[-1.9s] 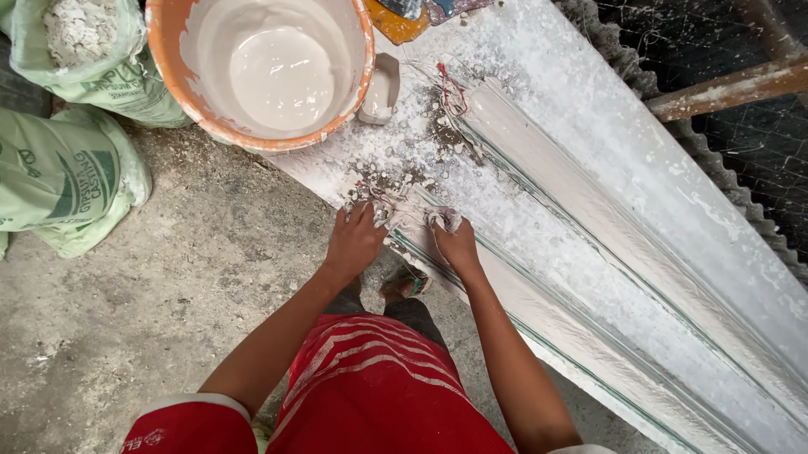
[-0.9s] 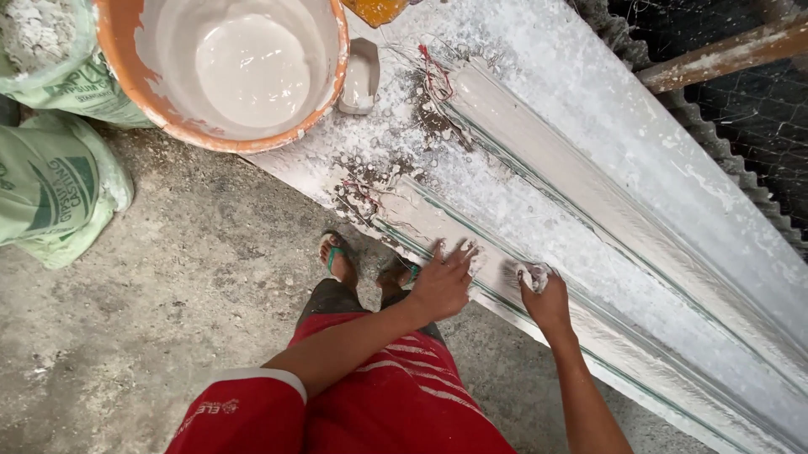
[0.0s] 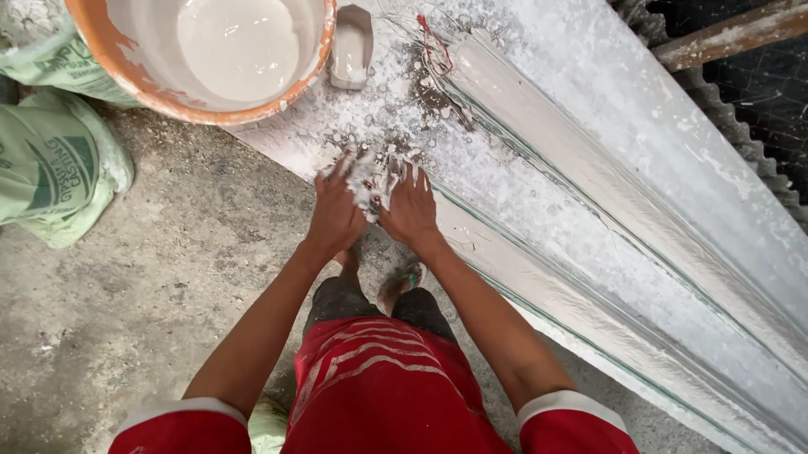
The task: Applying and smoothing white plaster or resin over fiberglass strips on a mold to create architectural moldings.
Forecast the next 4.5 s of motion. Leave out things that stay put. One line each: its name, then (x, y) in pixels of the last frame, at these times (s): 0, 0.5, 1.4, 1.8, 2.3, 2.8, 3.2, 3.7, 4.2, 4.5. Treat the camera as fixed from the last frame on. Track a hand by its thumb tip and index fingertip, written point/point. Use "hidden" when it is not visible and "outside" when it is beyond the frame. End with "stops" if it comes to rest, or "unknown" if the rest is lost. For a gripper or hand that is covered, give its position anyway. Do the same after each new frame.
red string tangle: (433, 45) (433, 45) (433, 45) (433, 45) (433, 45) (433, 45) (437, 56) (441, 36) (426, 33) (418, 32)
left hand: (355, 210)/(363, 205) (365, 271)/(359, 242) (330, 322)/(311, 303) (316, 290)/(302, 272) (367, 293)/(359, 270) (417, 219)/(412, 191) (424, 64)/(428, 59) (434, 40)/(429, 29) (427, 48)/(431, 47) (418, 45)/(406, 39)
right hand: (373, 202)/(399, 186) (493, 277)/(509, 254) (375, 132)/(375, 126) (397, 135)/(415, 125) (473, 261)/(491, 243) (609, 232)/(601, 244) (523, 28)/(509, 41) (456, 40)/(460, 33) (438, 79)/(453, 58) (448, 66)/(447, 55)

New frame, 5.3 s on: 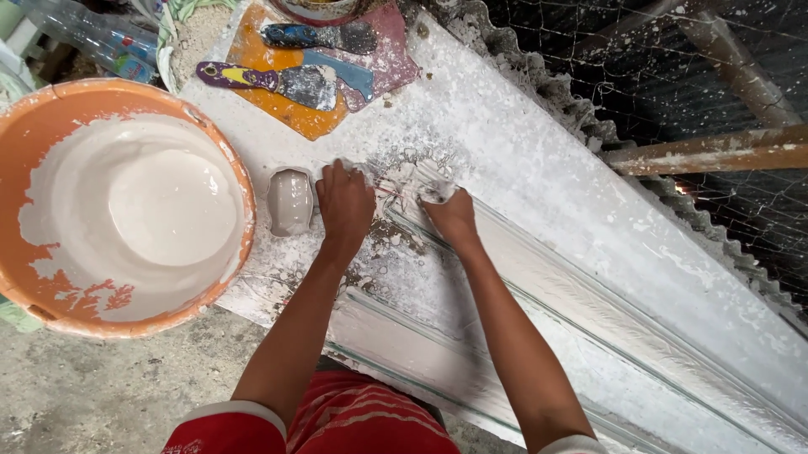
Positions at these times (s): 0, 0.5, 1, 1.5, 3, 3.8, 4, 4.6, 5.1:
left hand: (366, 189)/(358, 181) (384, 223)/(377, 225) (409, 223)/(405, 208) (478, 281)/(480, 262) (327, 377)/(302, 351) (324, 402)/(292, 384) (323, 400)/(292, 380) (388, 387)/(372, 363) (364, 421)/(341, 402)
right hand: (415, 208)/(438, 198) (425, 200)/(441, 191) (457, 226)/(472, 214) (501, 251)/(510, 241) (480, 269)/(493, 237) (466, 115)/(459, 123) (409, 164)/(416, 144) (577, 320)/(596, 303) (450, 249)/(441, 214)

